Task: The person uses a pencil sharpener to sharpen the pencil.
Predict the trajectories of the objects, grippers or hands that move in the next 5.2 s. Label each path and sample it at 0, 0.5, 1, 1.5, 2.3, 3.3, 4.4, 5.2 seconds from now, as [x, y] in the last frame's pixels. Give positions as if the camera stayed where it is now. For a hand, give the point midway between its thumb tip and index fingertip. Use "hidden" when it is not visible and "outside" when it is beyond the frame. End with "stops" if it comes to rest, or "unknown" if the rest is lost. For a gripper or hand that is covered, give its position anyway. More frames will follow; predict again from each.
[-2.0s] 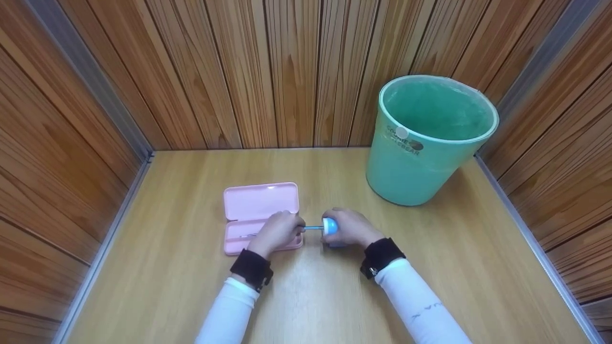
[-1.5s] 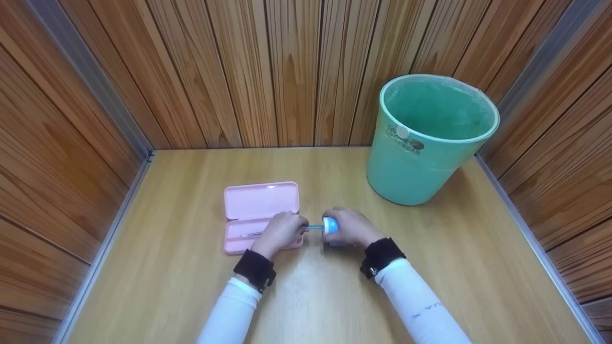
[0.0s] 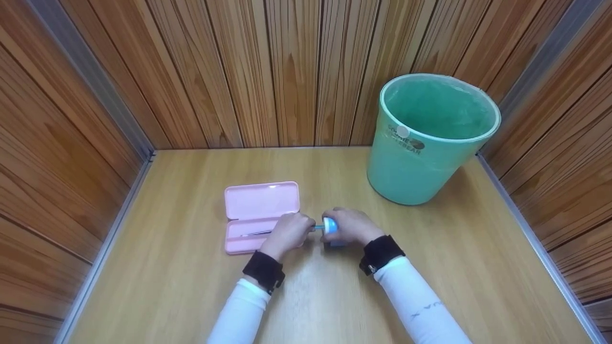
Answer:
blue pencil: [316, 227] [316, 228] [316, 227] [314, 228] [303, 223] stops
blue hand-crank pencil sharpener: [333, 228] [333, 229] [335, 228] [339, 228] [346, 231] stops
left hand: [314, 231] [315, 231] [316, 231] [321, 226] [351, 227] stops
right hand: [326, 230] [325, 230] [327, 229] [345, 225] [365, 242] [366, 237] [365, 223] [361, 213]

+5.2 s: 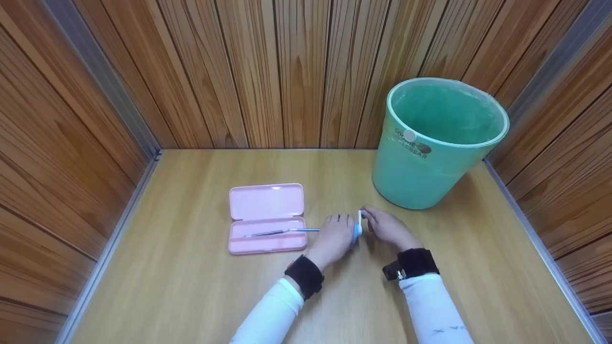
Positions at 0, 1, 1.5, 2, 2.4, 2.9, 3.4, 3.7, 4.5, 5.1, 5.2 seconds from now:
right hand: [366, 216] [363, 224] [365, 232] [365, 238] [365, 243] [366, 250] [367, 254] [367, 252] [368, 245] [370, 240] [370, 239]

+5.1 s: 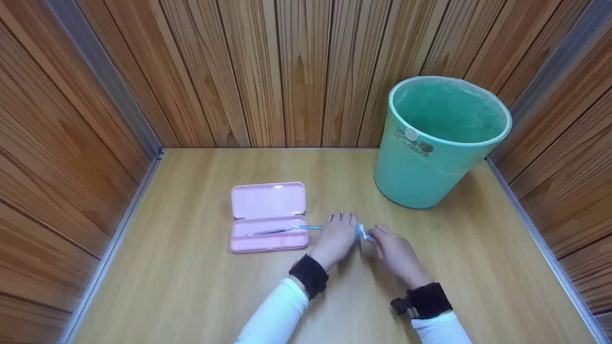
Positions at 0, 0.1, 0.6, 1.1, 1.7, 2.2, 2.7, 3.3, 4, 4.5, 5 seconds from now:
right hand: [372, 239] [371, 238] [373, 229] [371, 221] [370, 217] [370, 217] [370, 215] [367, 213] [364, 220] [369, 224] [367, 239]

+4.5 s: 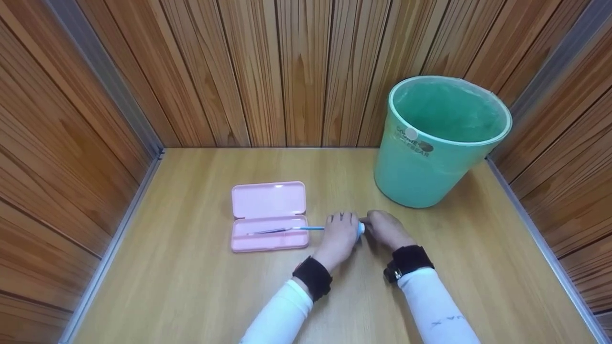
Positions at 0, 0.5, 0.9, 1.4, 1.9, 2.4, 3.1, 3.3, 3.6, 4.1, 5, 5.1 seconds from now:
right hand: [369, 224] [367, 239] [368, 246] [368, 249] [370, 249] [372, 247] [373, 242] [373, 238] [373, 231] [372, 219] [368, 212] [368, 212]

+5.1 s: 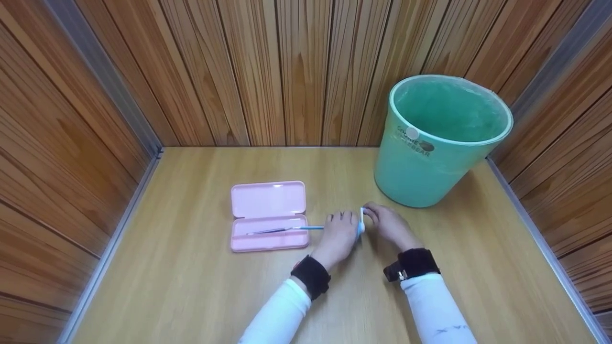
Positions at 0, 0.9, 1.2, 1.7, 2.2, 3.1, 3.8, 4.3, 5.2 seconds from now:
right hand: [368, 211] [367, 213] [366, 216] [367, 224] [373, 234] [370, 250] [375, 244] [374, 233] [370, 215]

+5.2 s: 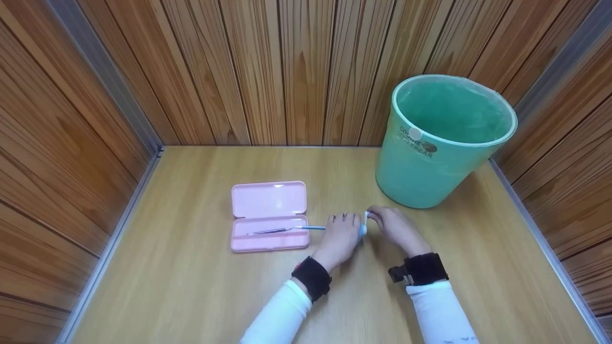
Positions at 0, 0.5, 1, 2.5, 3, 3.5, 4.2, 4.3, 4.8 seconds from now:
right hand: [371, 215] [370, 213] [369, 214] [367, 246] [373, 251] [375, 245] [375, 229] [374, 223] [372, 212]

